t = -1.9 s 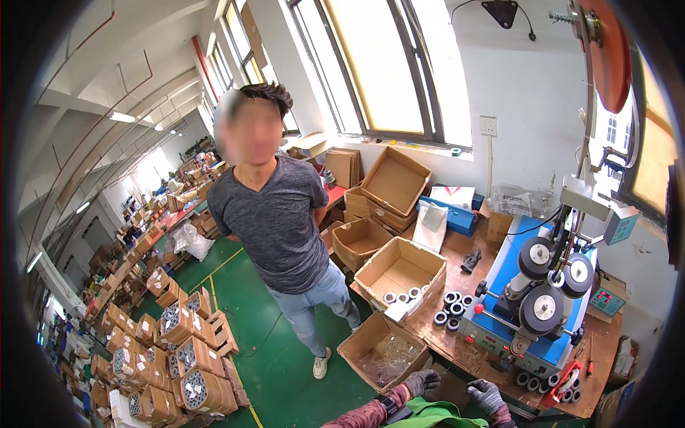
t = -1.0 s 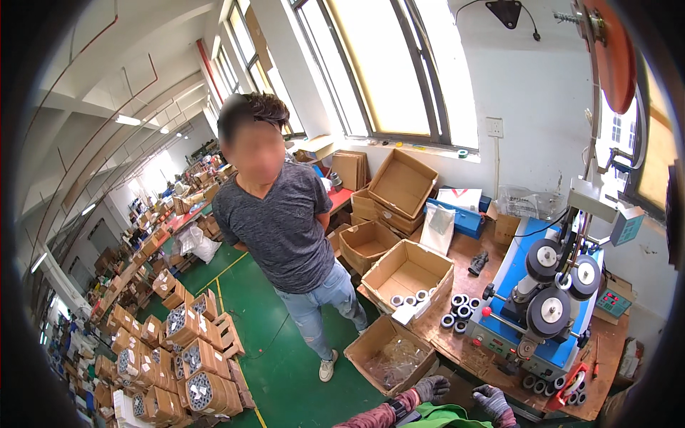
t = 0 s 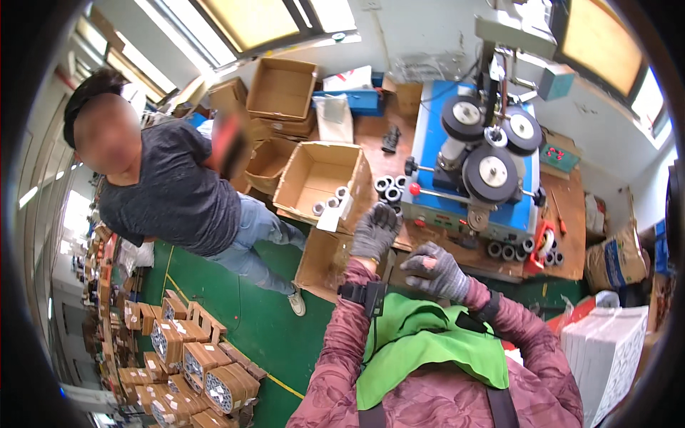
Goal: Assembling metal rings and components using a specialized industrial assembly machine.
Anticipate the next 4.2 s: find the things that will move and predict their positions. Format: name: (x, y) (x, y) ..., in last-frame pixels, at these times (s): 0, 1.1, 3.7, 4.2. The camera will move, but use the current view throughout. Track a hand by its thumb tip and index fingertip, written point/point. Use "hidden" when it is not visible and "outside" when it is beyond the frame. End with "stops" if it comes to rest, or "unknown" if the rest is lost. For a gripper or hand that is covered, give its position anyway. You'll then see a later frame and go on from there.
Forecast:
left hand: (381, 212)/(387, 211) (384, 220)/(388, 219) (389, 288)/(389, 289) (380, 317)/(377, 317)
right hand: (412, 281)/(409, 269) (400, 311)/(402, 289) (484, 287)/(489, 282) (504, 298)/(508, 293)

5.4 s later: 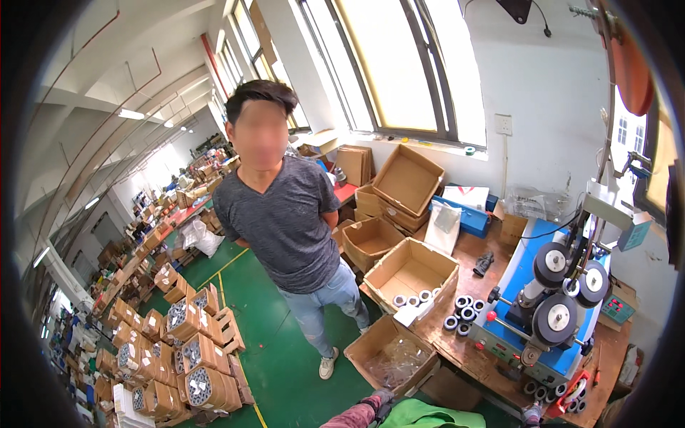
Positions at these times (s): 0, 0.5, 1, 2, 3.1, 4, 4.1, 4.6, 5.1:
left hand: (395, 396)/(392, 399) (396, 399)/(393, 401) (400, 383)/(403, 384) (478, 347)/(484, 351) (490, 342)/(498, 319) (479, 353)/(483, 358) (480, 350)/(485, 354) (463, 324)/(466, 323) (496, 331)/(500, 316)
right hand: (528, 406)/(534, 404) (522, 406)/(526, 404) (517, 405)/(520, 405) outside (576, 329)/(574, 325) (582, 328)/(576, 331) (578, 327)/(572, 331) (574, 309)/(569, 312) (568, 298)/(562, 308)

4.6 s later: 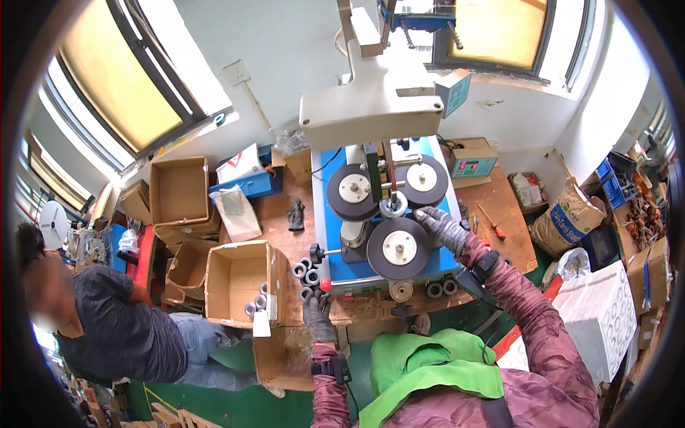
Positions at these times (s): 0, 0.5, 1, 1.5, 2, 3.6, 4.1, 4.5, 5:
tape-wrapped metal ring: (394, 204) (394, 204) (394, 205) (392, 204) (392, 208) hidden (329, 306) stops
dark metal ring: hidden hidden hidden hidden hidden hidden (513, 387) (510, 390) (442, 274)
black roller with red-knob lever: (398, 248) (397, 247) (382, 251) (354, 287) stops
left hand: (313, 297)/(316, 292) (347, 285)/(339, 271) (350, 308)/(342, 304) (395, 231)/(399, 233) (389, 206)/(393, 203) (323, 318)/(320, 316) (298, 323)/(295, 320) (308, 320)/(307, 320) (319, 325)/(319, 322)
right hand: (418, 216)/(415, 218) (402, 210)/(402, 220) (400, 214)/(399, 224) (401, 210)/(396, 222) (392, 191)/(392, 186) (467, 339)/(462, 345) (498, 392)/(512, 389) (507, 393)/(516, 392) (435, 287)/(447, 261)

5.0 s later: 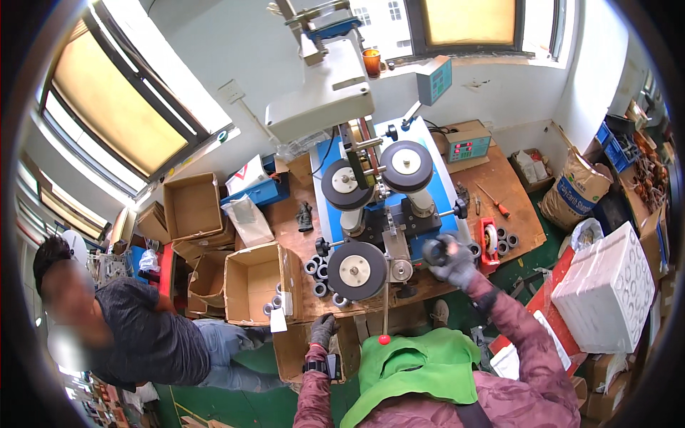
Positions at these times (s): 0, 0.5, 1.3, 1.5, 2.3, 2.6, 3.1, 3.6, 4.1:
dark metal ring: (436, 253) (388, 203) (382, 194) (379, 198) (383, 193) stops
black roller with red-knob lever: (356, 272) (356, 272) (356, 272) (356, 272) (377, 247) (395, 239) (391, 228) stops
left hand: (332, 318)/(333, 316) (326, 270)/(335, 261) (387, 203)/(389, 194) (389, 207)/(391, 201) (348, 296)/(357, 303) (343, 274)/(343, 268) (338, 259)/(336, 256) (343, 261)/(337, 251) (302, 281)/(299, 275)
right hand: (435, 267)/(442, 240) (392, 215)/(392, 189) (386, 208)/(384, 180) (393, 207)/(384, 186) (406, 201)/(389, 183) (403, 200)/(388, 182) (453, 189)/(450, 178) (443, 142)/(438, 131) (373, 88)/(375, 85)

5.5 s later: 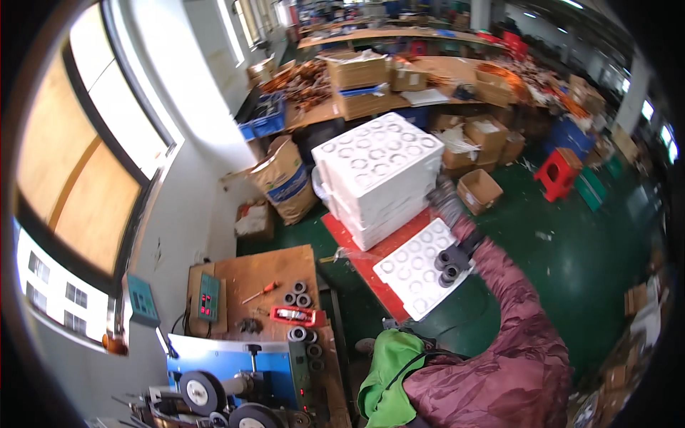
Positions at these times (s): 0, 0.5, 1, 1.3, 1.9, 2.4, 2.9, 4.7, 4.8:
left hand: (237, 414)/(232, 412) outside/(234, 426) outside/(238, 427) (237, 426)/(233, 424) (245, 426)/(238, 425) (242, 427)/(233, 426) (230, 427)/(223, 426) (357, 373)/(358, 373) (358, 375)/(360, 375)
right hand: (427, 188)/(422, 182) (405, 205)/(399, 202) (273, 385)/(266, 387) (256, 396)/(251, 398) (227, 402)/(224, 404) (215, 407)/(214, 410) (205, 415)/(213, 416) (206, 401)/(198, 403) (206, 401)/(198, 404)

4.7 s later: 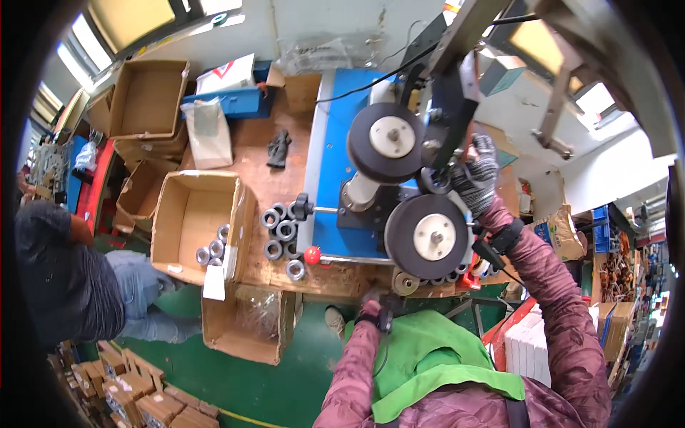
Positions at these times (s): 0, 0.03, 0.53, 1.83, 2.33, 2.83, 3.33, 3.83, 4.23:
metal scissors: hidden hidden (312, 333) (288, 337) hidden hidden hidden (292, 348) (294, 345)
left hand: (379, 307)/(376, 306) (375, 307)/(373, 307) (310, 326)/(317, 327) (286, 328)/(290, 325) (301, 306)/(307, 307) (402, 263)/(403, 265) (317, 305)/(314, 303) (288, 341)/(295, 342) (289, 338)/(295, 338)
right hand: (451, 161)/(450, 147) (451, 162)/(450, 148) (421, 164)/(420, 152) (425, 167)/(426, 153) (417, 171)/(419, 159) (410, 158)/(415, 144) (427, 173)/(435, 161) (429, 158)/(438, 150) (432, 159)/(439, 152)

